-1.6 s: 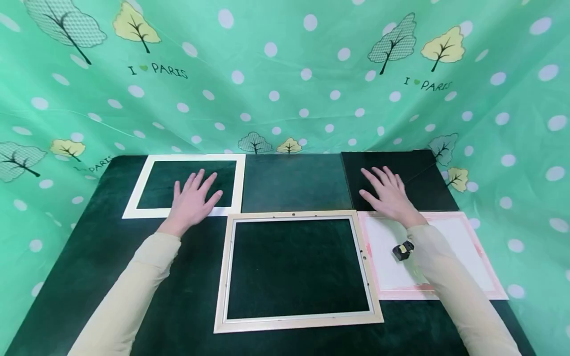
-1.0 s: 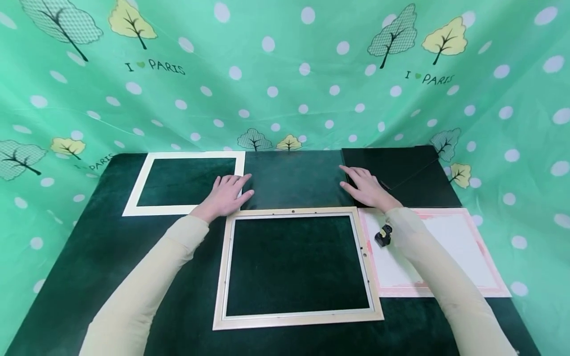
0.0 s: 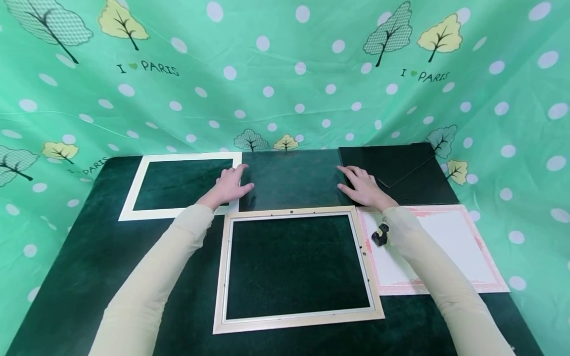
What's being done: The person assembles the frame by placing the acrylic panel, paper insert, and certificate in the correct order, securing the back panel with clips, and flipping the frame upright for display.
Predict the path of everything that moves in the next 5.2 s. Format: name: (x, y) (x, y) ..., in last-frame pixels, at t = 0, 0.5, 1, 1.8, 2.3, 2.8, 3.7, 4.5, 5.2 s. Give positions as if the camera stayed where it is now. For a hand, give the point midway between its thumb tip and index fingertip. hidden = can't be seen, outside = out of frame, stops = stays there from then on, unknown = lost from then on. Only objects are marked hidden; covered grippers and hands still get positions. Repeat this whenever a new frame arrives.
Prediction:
left hand: (245, 175) (244, 167) (244, 171) (228, 175) (228, 176) (229, 175) (228, 171) (227, 166) (230, 176)
right hand: (336, 176) (336, 176) (337, 178) (336, 165) (333, 163) (333, 165) (334, 164) (338, 161) (349, 170)

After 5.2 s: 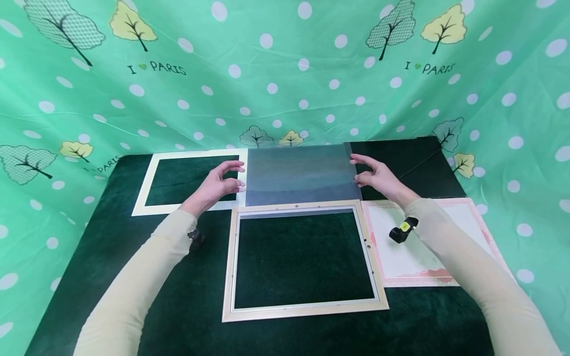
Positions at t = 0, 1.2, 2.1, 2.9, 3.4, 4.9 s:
clear acrylic panel: (297, 178) (299, 208) (300, 235) (299, 253) stops
left hand: (236, 172) (237, 202) (237, 232) (234, 248) stops
right hand: (353, 165) (354, 197) (356, 222) (356, 240) stops

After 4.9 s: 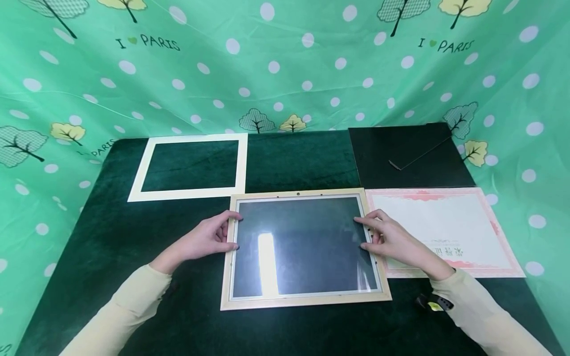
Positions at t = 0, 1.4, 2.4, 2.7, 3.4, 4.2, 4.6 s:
left hand: (235, 234) (223, 212) (163, 177) (145, 174) (142, 181) (131, 174) (133, 168)
right hand: (357, 233) (357, 224) (325, 222) (319, 225) (317, 225) (317, 223) (309, 209)

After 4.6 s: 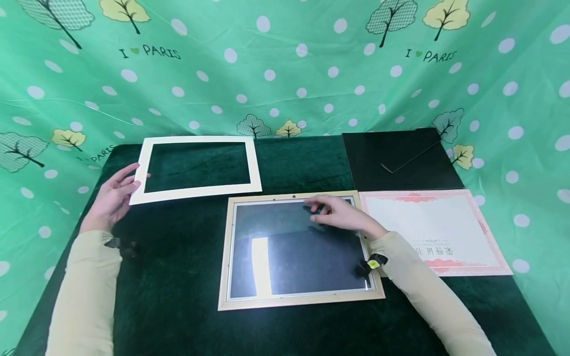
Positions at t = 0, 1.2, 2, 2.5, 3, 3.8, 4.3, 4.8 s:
white paper mat insert: (197, 166) (242, 176) (276, 186) (291, 202) (297, 231) (298, 243) stops
left hand: (133, 172) (180, 180) (214, 189) (228, 203) (232, 231) (234, 249) (232, 247) (221, 234)
right hand: (304, 210) (293, 165) (329, 179) (350, 194) (357, 221) (357, 236) (356, 235) (362, 227)

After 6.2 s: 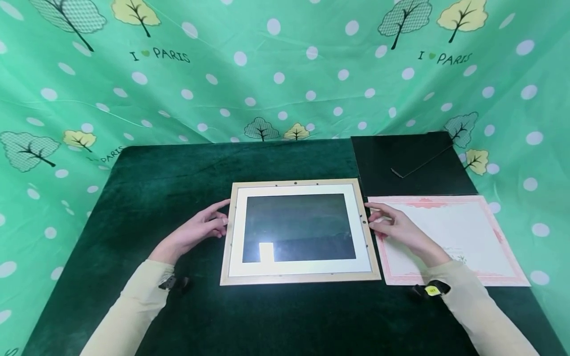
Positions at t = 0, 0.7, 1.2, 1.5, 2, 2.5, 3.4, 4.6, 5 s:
left hand: (225, 211) (231, 207) (254, 211) (265, 216) (295, 228) (350, 238) (393, 239) (388, 228) (378, 225)
right hand: (366, 214) (418, 215) (460, 218) (481, 222) (496, 228) (496, 229) (483, 231) (498, 232) (498, 228)

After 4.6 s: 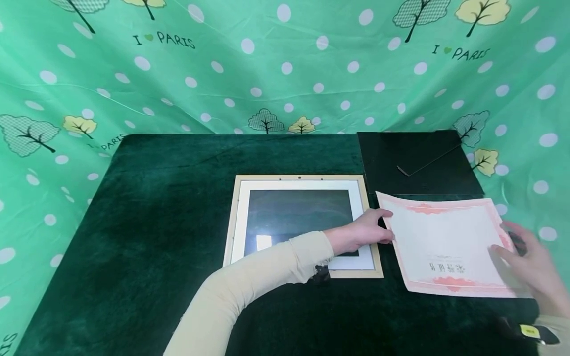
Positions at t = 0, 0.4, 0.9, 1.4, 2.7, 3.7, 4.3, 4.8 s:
pink-bordered certificate: (450, 246) (442, 240) (429, 233) (419, 228) (416, 201) (354, 224) stops
left hand: (395, 228) (384, 224) (362, 218) (347, 212) (426, 184) (387, 178) (370, 195) (384, 201)
right hand: (505, 234) (505, 230) (493, 224) (489, 214) (491, 165) (415, 177) (415, 206) (425, 191)

